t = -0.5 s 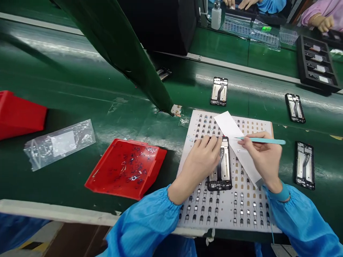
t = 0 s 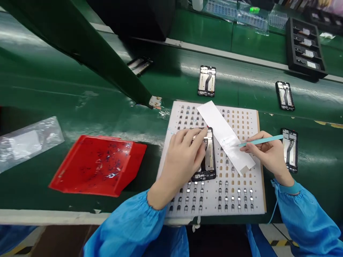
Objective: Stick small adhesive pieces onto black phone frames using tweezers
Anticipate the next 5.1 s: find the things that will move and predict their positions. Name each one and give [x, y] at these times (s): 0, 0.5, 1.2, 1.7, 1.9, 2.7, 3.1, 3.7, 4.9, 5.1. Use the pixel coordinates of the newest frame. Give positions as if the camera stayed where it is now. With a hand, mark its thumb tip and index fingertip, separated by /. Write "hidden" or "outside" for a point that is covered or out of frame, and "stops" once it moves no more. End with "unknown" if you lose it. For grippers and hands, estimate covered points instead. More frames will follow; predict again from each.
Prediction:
teal tweezers: [260, 141] [270, 159] [279, 155] [227, 124] [226, 124] [225, 129] [224, 131] [231, 131] [271, 156] [280, 161]
black phone frame: [204, 154] [202, 153] [202, 153] [203, 155] [204, 156] [204, 157] [204, 158] [204, 156] [155, 50] [157, 55]
left hand: [204, 147]/[211, 134] [243, 184]/[248, 170] [242, 191]/[250, 183] [194, 137]/[203, 128] [192, 136]/[202, 128] [193, 137]/[205, 128] [193, 137]/[205, 129] [193, 139]/[205, 129] [177, 56]/[171, 44] [185, 64]/[178, 55]
right hand: [246, 145]/[248, 144] [256, 164]/[257, 163] [260, 157]/[261, 157] [211, 123]/[216, 126] [210, 126]/[215, 128] [211, 131]/[212, 132] [211, 132]/[210, 133] [218, 131]/[218, 133] unknown

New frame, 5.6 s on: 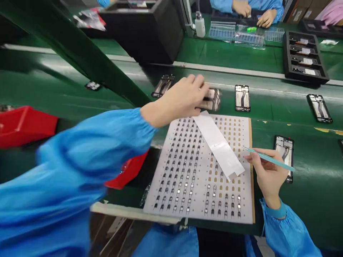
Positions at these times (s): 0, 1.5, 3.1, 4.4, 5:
teal tweezers: [270, 159] [228, 190] hidden [206, 149] [255, 161]
black phone frame: [208, 99] [189, 176] [189, 176] [192, 179] [191, 173]
left hand: [200, 112]/[207, 95] [192, 188]/[197, 192] [160, 184]/[158, 189] [182, 170]/[190, 161] [218, 192]/[225, 180]
right hand: [253, 154]/[254, 153] [212, 189]/[217, 192] unknown

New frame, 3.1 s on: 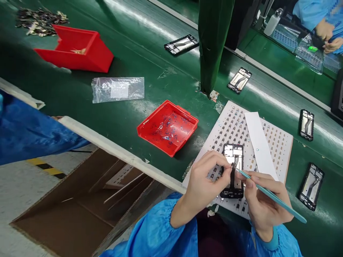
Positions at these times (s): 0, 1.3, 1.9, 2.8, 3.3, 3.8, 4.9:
teal tweezers: hidden [262, 151] [301, 179] [295, 184] [271, 157] [260, 147] [261, 152]
left hand: [227, 167]/[229, 172] [228, 160]/[236, 155] [257, 192]/[266, 184] [262, 198]/[268, 188] [231, 157]/[240, 152] [227, 149]/[234, 145] [227, 149]/[235, 146]

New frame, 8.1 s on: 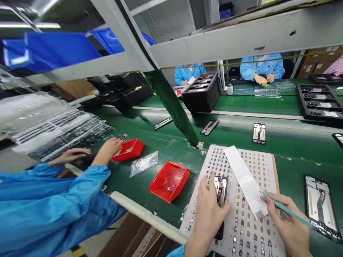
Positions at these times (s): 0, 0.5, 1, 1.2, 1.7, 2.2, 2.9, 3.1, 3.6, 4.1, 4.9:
teal tweezers: [287, 209] [286, 211] [285, 212] [293, 210] [270, 210] [268, 222] [262, 216] [250, 212] [236, 187] [230, 169] [249, 172]
black phone frame: [219, 203] [204, 115] [205, 126] [205, 130] stops
black phone frame: [210, 127] [210, 127] [214, 128] [216, 125] [216, 188] [219, 198] stops
left hand: [220, 199]/[214, 171] [214, 117]/[208, 109] [221, 120]/[218, 116] [228, 120]/[222, 115] [215, 205]/[237, 216] [204, 208]/[207, 210] [222, 215]/[226, 206] [220, 212]/[224, 212] [207, 200]/[209, 203] [204, 177]/[209, 180] [212, 184]/[219, 182]

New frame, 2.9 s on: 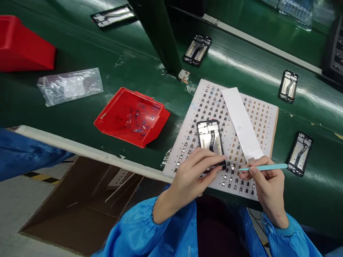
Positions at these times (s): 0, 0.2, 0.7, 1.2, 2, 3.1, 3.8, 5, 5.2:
teal tweezers: [264, 168] [254, 165] [250, 141] [232, 118] [266, 125] [278, 158] [279, 139] [232, 117] [232, 119]
left hand: [218, 165]/[227, 158] [219, 163]/[225, 165] [200, 149]/[203, 153] [194, 122]/[201, 126] [205, 132]/[213, 131] [245, 174]/[255, 163] [230, 155]/[241, 151] [201, 127]/[210, 121] [201, 126]/[209, 120]
right hand: [249, 167]/[249, 168] [240, 164]/[241, 166] [227, 139]/[230, 138] [217, 116]/[222, 120] [244, 122]/[248, 122] [263, 159]/[264, 156] [255, 140]/[257, 139] [216, 118]/[220, 119] [217, 120]/[219, 121]

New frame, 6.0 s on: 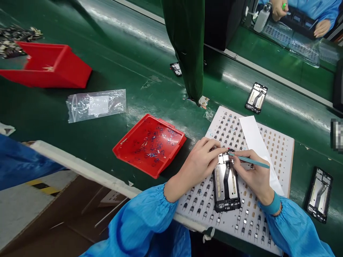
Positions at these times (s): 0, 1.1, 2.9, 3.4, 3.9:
teal tweezers: [250, 161] [273, 172] [303, 197] stops
black phone frame: [226, 181] [226, 178] [252, 92] stops
black phone frame: [176, 69] [176, 69] [176, 69] [211, 65] [232, 63]
left hand: [216, 153]/[228, 150] [216, 160]/[228, 150] [268, 105]/[263, 92] unknown
right hand: [235, 158]/[233, 156] [252, 166]/[252, 164] [287, 186]/[289, 185] [290, 188]/[294, 186] [286, 189]/[289, 186]

